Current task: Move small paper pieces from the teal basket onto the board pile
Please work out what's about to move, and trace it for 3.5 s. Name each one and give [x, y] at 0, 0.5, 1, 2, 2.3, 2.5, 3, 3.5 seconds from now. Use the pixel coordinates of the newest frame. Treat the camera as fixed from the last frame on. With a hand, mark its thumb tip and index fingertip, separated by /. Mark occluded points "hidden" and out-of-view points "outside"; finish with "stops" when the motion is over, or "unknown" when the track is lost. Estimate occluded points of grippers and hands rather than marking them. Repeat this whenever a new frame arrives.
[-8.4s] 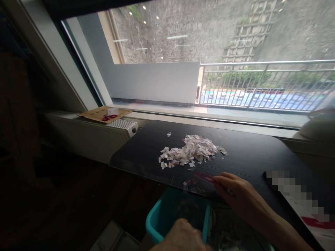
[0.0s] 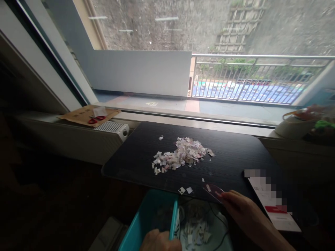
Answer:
teal plastic basket: hidden [158, 217] [150, 216] [158, 216] [160, 214] [166, 214] stops
pale green bin: hidden [208, 229] [201, 225] [209, 231] [212, 230] [216, 229] [216, 233] [214, 237]
translucent pink protractor: [216, 192] [216, 191] [198, 187] [210, 200] [226, 185] [215, 181] [192, 178] [194, 192]
right hand: [224, 196]/[221, 201] [223, 197]/[218, 200] [201, 189]/[194, 191] [226, 212]/[215, 208] [233, 196]/[227, 193] [221, 187]/[217, 187] [200, 182]/[194, 184] [203, 198]/[195, 198]

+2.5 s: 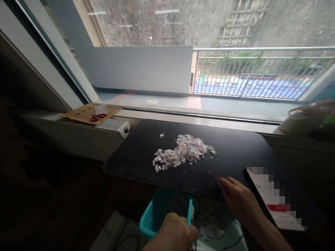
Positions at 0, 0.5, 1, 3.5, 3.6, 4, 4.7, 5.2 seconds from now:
teal plastic basket: [166, 210] [168, 209] [167, 210] hidden [144, 214] [145, 214] stops
pale green bin: [216, 226] [216, 230] [214, 233] hidden [194, 223] [195, 223] [198, 225] [199, 226]
translucent pink protractor: [216, 178] [193, 175] [194, 189] [203, 184] [202, 185] [192, 185] [202, 187] [198, 192]
right hand: [222, 184]/[217, 184] [200, 179]/[195, 181] [203, 195]/[195, 195] [212, 189]/[212, 197] [212, 190]/[211, 198] [202, 189]/[200, 197] [213, 193]/[210, 199] [208, 194]/[207, 202]

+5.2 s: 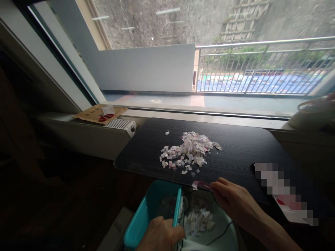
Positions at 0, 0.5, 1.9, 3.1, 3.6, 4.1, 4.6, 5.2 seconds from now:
teal plastic basket: [155, 208] [170, 208] [179, 210] [175, 210] [172, 208] [170, 208] [167, 208] [161, 204]
pale green bin: [206, 219] [219, 225] [229, 229] [225, 227] [222, 226] [220, 225] [216, 222] [211, 218]
translucent pink protractor: [205, 186] [212, 175] [205, 178] [194, 177] [197, 180] [195, 182] [198, 177] [207, 175]
left hand: outside/[177, 249] outside/[185, 250] outside/[197, 250] outside/[195, 247] [196, 250]/[195, 247] [196, 249]/[193, 246] [191, 250]/[190, 246] [182, 248]/[185, 243]
right hand: [215, 188]/[214, 196] [221, 182]/[218, 187] [213, 183]/[210, 189] [203, 181]/[202, 188] [206, 183]/[205, 192] [207, 185]/[207, 195] [206, 179]/[206, 187] [218, 179]/[217, 186]

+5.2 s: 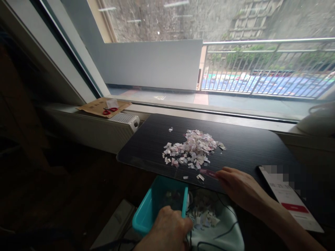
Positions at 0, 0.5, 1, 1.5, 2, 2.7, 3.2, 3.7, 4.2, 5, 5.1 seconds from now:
pale green bin: [212, 218] [210, 217] [210, 218] [209, 217] [211, 218] [212, 217] [206, 220] [207, 217] stops
translucent pink protractor: [210, 174] [215, 182] [217, 194] [197, 176] [194, 178] [218, 168] [220, 170] stops
small white paper scrap: [185, 177] [185, 177] [185, 177] [185, 177] [185, 177] [187, 176] [187, 180] [193, 173] [198, 172] [198, 177] [198, 177]
right hand: [221, 179]/[220, 186] [227, 187]/[227, 195] [228, 196]/[227, 205] [207, 180]/[207, 188] [206, 180]/[206, 189] [220, 171]/[215, 164] [190, 182]/[185, 183] [194, 175]/[190, 176] [197, 173]/[196, 178] [205, 171]/[202, 174] [210, 171]/[208, 170]

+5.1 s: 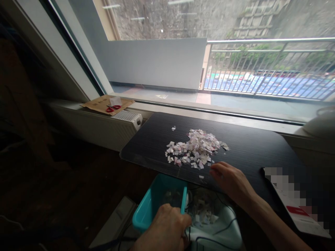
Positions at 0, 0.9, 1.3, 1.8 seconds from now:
translucent pink protractor: [225, 171] [215, 177] [215, 187] [222, 170]
right hand: [213, 171]/[211, 170] [217, 178]/[209, 175] [218, 192]/[206, 188] [224, 172]/[216, 169]

